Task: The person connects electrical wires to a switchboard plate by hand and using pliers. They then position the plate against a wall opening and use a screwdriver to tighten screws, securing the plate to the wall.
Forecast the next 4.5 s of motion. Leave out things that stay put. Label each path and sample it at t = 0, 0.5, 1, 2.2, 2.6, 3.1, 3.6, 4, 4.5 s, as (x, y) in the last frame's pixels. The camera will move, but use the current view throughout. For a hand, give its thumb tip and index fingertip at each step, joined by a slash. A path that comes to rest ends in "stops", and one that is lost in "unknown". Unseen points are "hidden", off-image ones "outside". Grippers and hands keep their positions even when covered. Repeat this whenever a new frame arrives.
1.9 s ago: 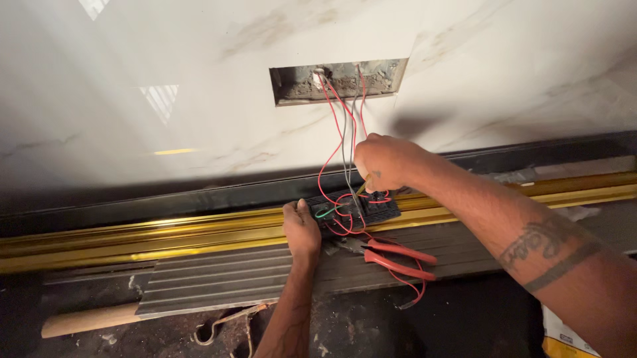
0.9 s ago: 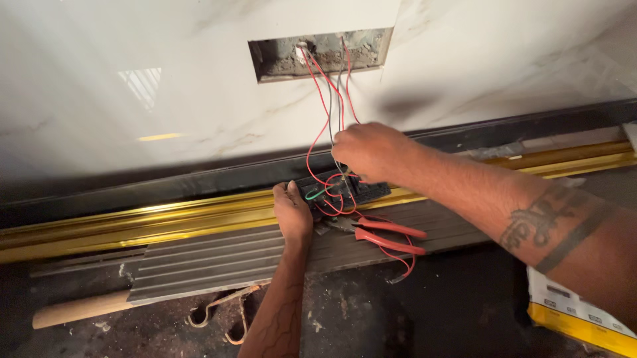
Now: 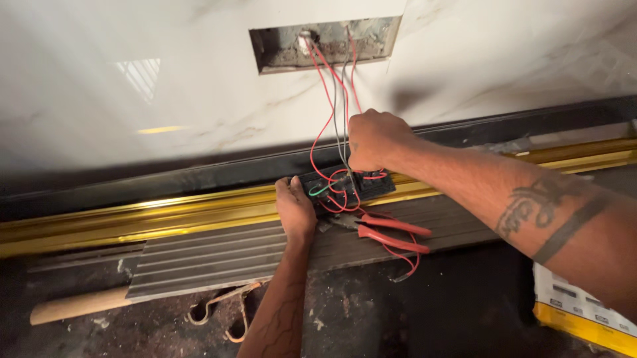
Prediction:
yellow-handled screwdriver: (350, 172) (350, 171) (349, 171) (352, 171) (354, 171) (349, 172) (353, 173) (393, 198) (414, 202)
black switchboard plate: (344, 190) (341, 188) (338, 187) (340, 190) (341, 188) (343, 186) (348, 187) (354, 182) (365, 181)
left hand: (295, 178)/(293, 180) (294, 178)/(293, 181) (294, 177)/(293, 181) (293, 177)/(290, 178) (293, 177)/(293, 179) (291, 177)/(290, 180) (292, 176)/(291, 181) (300, 176)/(284, 172) (307, 182)/(289, 164)
right hand: (365, 159)/(364, 152) (360, 167)/(372, 157) (380, 167)/(383, 162) (365, 174)/(370, 159) (376, 170)/(380, 165) (375, 169)/(380, 169) (366, 173)/(377, 162) (407, 203)/(403, 191) (367, 248)/(375, 213)

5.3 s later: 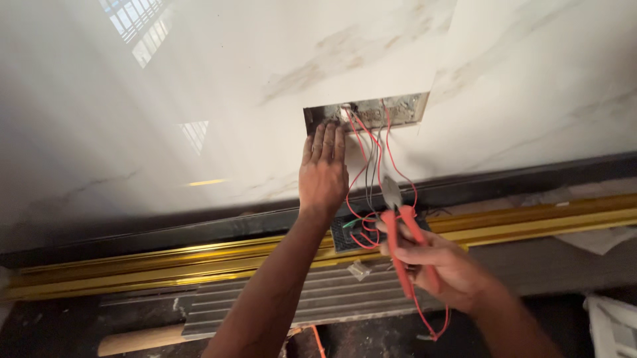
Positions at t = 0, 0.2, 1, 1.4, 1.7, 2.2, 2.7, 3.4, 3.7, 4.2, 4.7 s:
red-handled pliers: (400, 221) (377, 204) (333, 164) (328, 161) (325, 165) (336, 179) (336, 166) (346, 154) (347, 154) (345, 150) (345, 144)
short loose red wire: (435, 328) (436, 326) (406, 248) stops
left hand: (339, 163)/(337, 127) (331, 162)/(324, 131) (318, 140)/(339, 153) (314, 140)/(338, 144) (312, 140)/(339, 143) (324, 156)/(345, 167) (328, 136)/(339, 161) (325, 131)/(346, 148) (327, 130)/(346, 150) (332, 123)/(339, 152) (322, 122)/(335, 148)
right hand: (400, 250)/(381, 227) (381, 227)/(360, 208) (327, 182)/(327, 183) (327, 184)/(330, 179) (325, 191)/(332, 186) (332, 201)/(337, 176) (331, 194)/(330, 198) (351, 176)/(360, 184) (352, 174)/(350, 178) (358, 158)/(350, 159) (351, 157)/(349, 164)

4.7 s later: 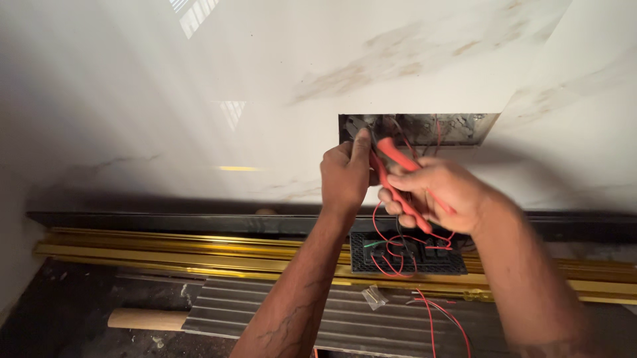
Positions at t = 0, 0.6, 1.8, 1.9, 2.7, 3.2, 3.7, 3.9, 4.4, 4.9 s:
red-handled pliers: (385, 160) (393, 166) (359, 181) (358, 181) (410, 254) (477, 190) (500, 183) (502, 182) (505, 179) (511, 179)
left hand: (361, 129)/(372, 161) (380, 139)/(389, 167) (375, 164)/(358, 182) (378, 179)/(357, 185) (372, 175)/(378, 189) (477, 167)/(474, 187) (497, 157)/(507, 187) (497, 155)/(505, 190) (496, 153)/(509, 191) (502, 148)/(514, 189)
right hand: (390, 178)/(385, 184) (394, 188)/(401, 195) (346, 208)/(341, 210) (345, 211)/(338, 206) (417, 284)/(383, 263) (467, 211)/(453, 207) (487, 206)/(478, 206) (490, 206)/(479, 205) (494, 207)/(489, 215) (494, 195)/(489, 202)

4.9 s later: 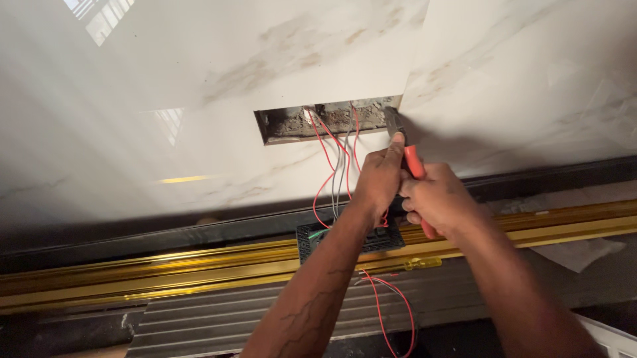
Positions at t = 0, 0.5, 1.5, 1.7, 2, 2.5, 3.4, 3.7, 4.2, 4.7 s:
red-handled pliers: (410, 162) (399, 170) (409, 165) (410, 166) (406, 167) (404, 182) (408, 199) (405, 199) (402, 202) (404, 207)
left hand: (398, 136)/(414, 170) (387, 146)/(407, 169) (395, 130)/(417, 167) (392, 140)/(415, 174) (390, 137)/(405, 164) (386, 109)/(386, 112) (388, 122)/(384, 113) (394, 121)/(390, 114) (395, 122)/(389, 115) (393, 123)/(383, 109)
right hand: (398, 179)/(395, 185) (401, 201)/(394, 200) (409, 179)/(404, 196) (406, 185)/(406, 205) (405, 191)/(399, 197) (404, 202)/(392, 200) (409, 219)/(395, 221) (406, 219)/(394, 225) (404, 222)/(389, 226) (406, 224)/(392, 231)

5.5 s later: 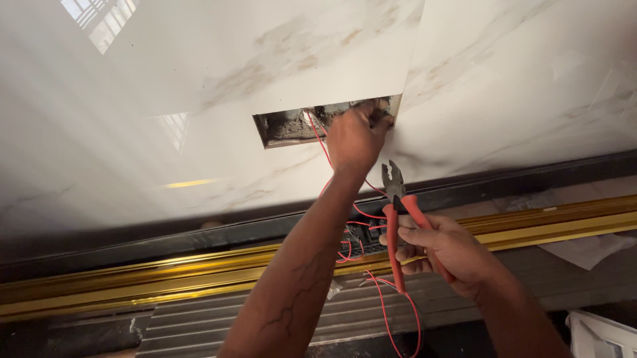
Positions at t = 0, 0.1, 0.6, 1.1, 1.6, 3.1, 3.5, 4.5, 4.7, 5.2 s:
red-handled pliers: (401, 211) (400, 211) (388, 213) (410, 216) (415, 234) (388, 147) (388, 136) (377, 160) (331, 161) (328, 155)
black switchboard plate: (356, 240) (356, 240) (356, 240) (356, 240) (356, 240) (356, 240) (307, 244) (262, 204) (251, 196) (265, 197)
bunch of red and grey wires: (326, 154) (326, 154) (326, 154) (326, 154) (326, 154) (322, 165) (316, 171) (272, 130) (281, 125) (281, 118)
left hand: (390, 118)/(382, 108) (390, 120)/(383, 113) (388, 122)/(373, 117) (387, 123)/(380, 114) (389, 114)/(380, 121) (338, 166)/(329, 166) (335, 171)/(332, 192) (276, 122)/(291, 132) (280, 112)/(292, 123) (278, 102)/(291, 110)
right hand: (403, 228)/(389, 233) (401, 227)/(387, 230) (391, 229)/(380, 237) (411, 235)/(394, 236) (416, 251)/(402, 257) (389, 183)/(391, 139) (394, 166)/(387, 130) (381, 181)/(382, 158) (332, 167)/(336, 144) (327, 164)/(328, 143)

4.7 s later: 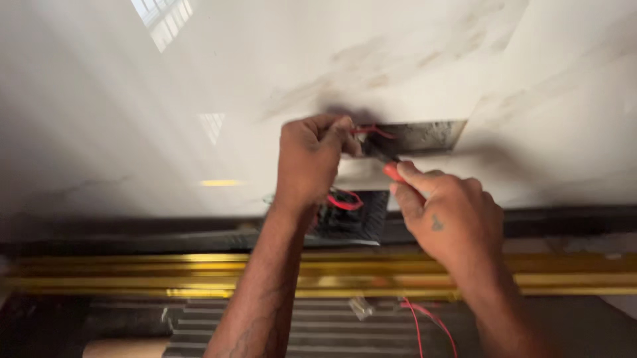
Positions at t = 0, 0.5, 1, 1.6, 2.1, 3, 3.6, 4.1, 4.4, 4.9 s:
red-handled pliers: (396, 174) (393, 167) (395, 160) (486, 228) (367, 183) (370, 180) (375, 175) (382, 183) (381, 174) (387, 167)
black switchboard plate: (338, 217) (351, 215) (340, 215) (346, 251) (462, 242) (419, 259) stops
bunch of red and grey wires: (352, 134) (352, 127) (356, 123) (399, 178) (426, 163) (404, 168) stops
left hand: (348, 119)/(358, 131) (347, 108)/(357, 116) (343, 121)/(352, 126) (400, 203)/(402, 177) (370, 201)/(370, 188) (370, 157)/(382, 168) (373, 151)/(384, 164) (378, 157)/(386, 178) (371, 154)/(385, 175) (370, 155)/(390, 175)
right hand: (397, 181)/(402, 156) (392, 177)/(394, 154) (393, 179)/(399, 160) (475, 278)/(439, 244) (377, 210)/(352, 198) (385, 193)/(356, 180) (388, 163)/(350, 188) (383, 184)/(375, 192) (372, 187)/(373, 199) (379, 182)/(389, 199)

